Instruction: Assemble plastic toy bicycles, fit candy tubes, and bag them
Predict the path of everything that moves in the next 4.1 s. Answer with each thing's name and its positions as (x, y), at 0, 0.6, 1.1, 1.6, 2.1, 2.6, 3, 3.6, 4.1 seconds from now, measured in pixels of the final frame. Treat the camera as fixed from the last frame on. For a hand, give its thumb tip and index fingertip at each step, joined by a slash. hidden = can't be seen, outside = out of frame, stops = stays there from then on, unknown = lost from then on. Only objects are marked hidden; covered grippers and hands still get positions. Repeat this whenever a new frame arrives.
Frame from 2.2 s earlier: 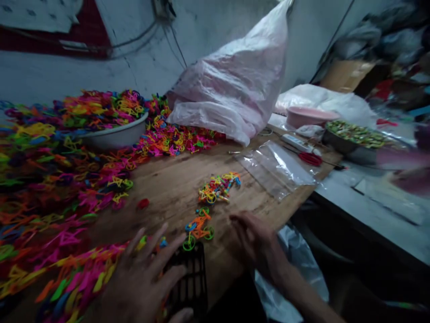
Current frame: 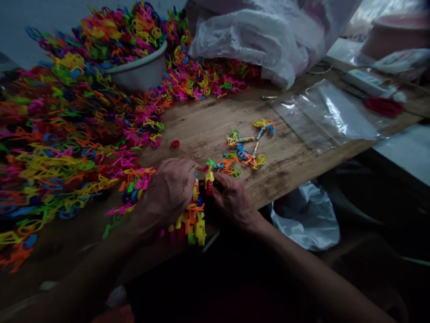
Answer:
yellow toy bicycle with red wheel: (209, 179) (201, 177) (200, 180) stops
toy bicycle with yellow and blue wheels and dark candy tube: (263, 128) (263, 128) (263, 128) (263, 124) (275, 122) (281, 130) stops
left hand: (196, 170)/(200, 172) (205, 169)/(204, 160) (202, 170)/(204, 167) (209, 169)/(211, 160) (211, 174)/(215, 160) (208, 172)/(207, 142) (214, 196)/(216, 161) (206, 185)/(210, 170) (203, 178)/(207, 165)
right hand: (210, 185)/(204, 186) (208, 187)/(204, 191) (252, 160)/(245, 156) (262, 127)/(271, 132) (281, 130)/(284, 130) (235, 174)/(230, 171) (205, 189)/(201, 183) (205, 191)/(202, 189) (261, 152)/(250, 152)

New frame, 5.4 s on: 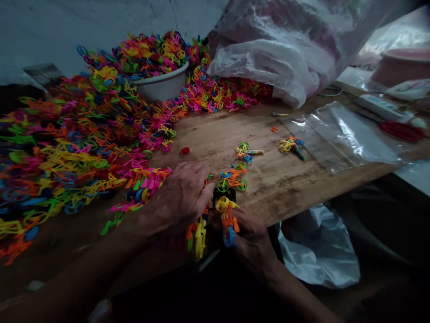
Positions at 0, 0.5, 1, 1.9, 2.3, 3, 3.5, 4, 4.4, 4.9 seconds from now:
orange toy bicycle with blue and yellow wheels: (228, 221) (211, 226) (211, 228) (210, 235) stops
yellow toy bicycle with green and blue wheels: (245, 153) (245, 153) (245, 153) (245, 153) (245, 153) (247, 150) (237, 192) (219, 191) (211, 192) hidden
left hand: (216, 184)/(216, 180) (214, 183)/(223, 167) (217, 235)/(221, 208) (202, 200)/(225, 181) (213, 208)/(227, 183) (214, 206)/(231, 173) (213, 197)/(223, 171) (212, 196)/(221, 166) (220, 187)/(224, 165) (220, 184)/(226, 175)
right hand: (226, 226)/(222, 230) (215, 228)/(212, 231) (217, 233)/(210, 220) (221, 205)/(216, 203) (228, 202)/(221, 198) (257, 152)/(254, 155) (238, 203)/(231, 202) (223, 193)/(216, 192) (219, 194)/(216, 195) (247, 186)/(238, 178)

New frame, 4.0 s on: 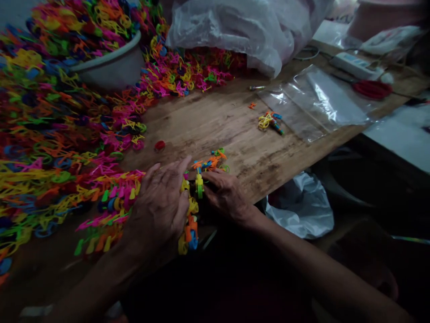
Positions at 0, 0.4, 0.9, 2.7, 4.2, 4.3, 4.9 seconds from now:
orange toy bicycle with green wheels: (212, 162) (212, 162) (212, 162) (237, 137) (249, 130) (246, 129) (238, 148)
left hand: (188, 192)/(193, 159) (194, 182)/(196, 157) (195, 178)/(202, 166) (246, 127)/(241, 139) (240, 116)/(267, 101) (240, 119)/(264, 104) (256, 131)/(257, 125)
right hand: (203, 185)/(196, 184) (199, 186)/(198, 187) (225, 173)/(214, 168) (249, 141)/(247, 124) (278, 132)/(291, 106) (277, 137)/(290, 111) (279, 145)/(291, 128)

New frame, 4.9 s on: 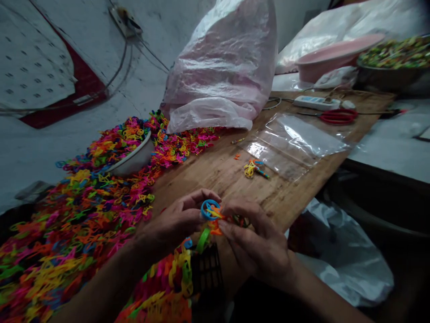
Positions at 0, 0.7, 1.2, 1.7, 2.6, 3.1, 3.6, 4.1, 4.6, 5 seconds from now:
orange toy bicycle with green wheels: (214, 221) (216, 225) (209, 239) (218, 247) (227, 230) (233, 254) (238, 287) (237, 222) (231, 225) (231, 230)
left hand: (213, 216)/(219, 203) (216, 216)/(216, 211) (209, 230)/(212, 228) (216, 236)/(218, 225) (215, 229)/(217, 228) (223, 249)/(220, 249) (236, 284)/(232, 295) (229, 216)/(232, 212) (229, 230)/(227, 223) (230, 231)/(227, 218)
right hand: (228, 229)/(223, 224) (231, 233)/(222, 217) (228, 243)/(212, 236) (231, 256)/(226, 229) (235, 230)/(232, 221) (238, 240)/(235, 234) (247, 277)/(238, 269) (248, 219)/(246, 217) (242, 221)/(240, 220) (242, 222)/(240, 222)

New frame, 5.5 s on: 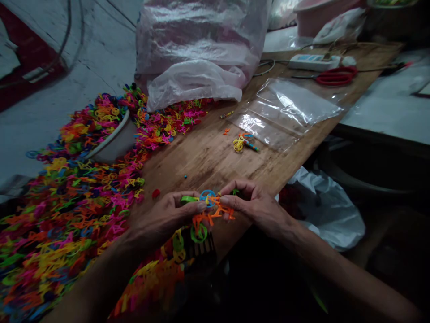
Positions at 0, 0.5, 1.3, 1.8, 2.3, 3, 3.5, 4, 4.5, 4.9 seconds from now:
orange toy bicycle with green wheels: (210, 208) (208, 207) (208, 208) (207, 208) (208, 206) (207, 193) (207, 187) (210, 194) (211, 197) (218, 188)
left hand: (206, 205)/(213, 204) (210, 210)/(208, 204) (206, 206)/(211, 206) (203, 205)/(205, 206) (205, 216)/(206, 214) (211, 192)/(207, 196) (217, 188)/(209, 177) (217, 189)/(218, 178) (216, 187)/(222, 186) (212, 170)/(223, 179)
right hand: (220, 197)/(222, 199) (219, 194)/(216, 198) (217, 194)/(219, 201) (216, 202)/(210, 205) (217, 210)/(213, 209) (223, 188)/(221, 179) (220, 184)/(219, 190) (222, 183)/(220, 188) (226, 186)/(213, 184) (228, 174)/(228, 181)

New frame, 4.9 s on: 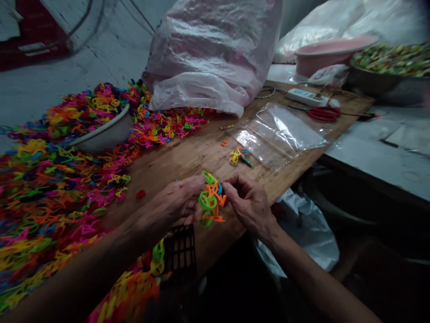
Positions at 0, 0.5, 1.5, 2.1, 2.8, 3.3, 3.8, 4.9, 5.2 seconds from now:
orange toy bicycle with green wheels: (212, 198) (212, 207) outside outside outside outside (194, 319) (220, 296) (213, 267)
left hand: (210, 180)/(218, 189) (210, 204)/(209, 200) outside outside outside outside outside (216, 306)/outside (209, 287)/(220, 293)
right hand: (224, 185)/(222, 192) (220, 193)/(225, 199) outside outside outside outside outside outside (227, 302)/(223, 286)

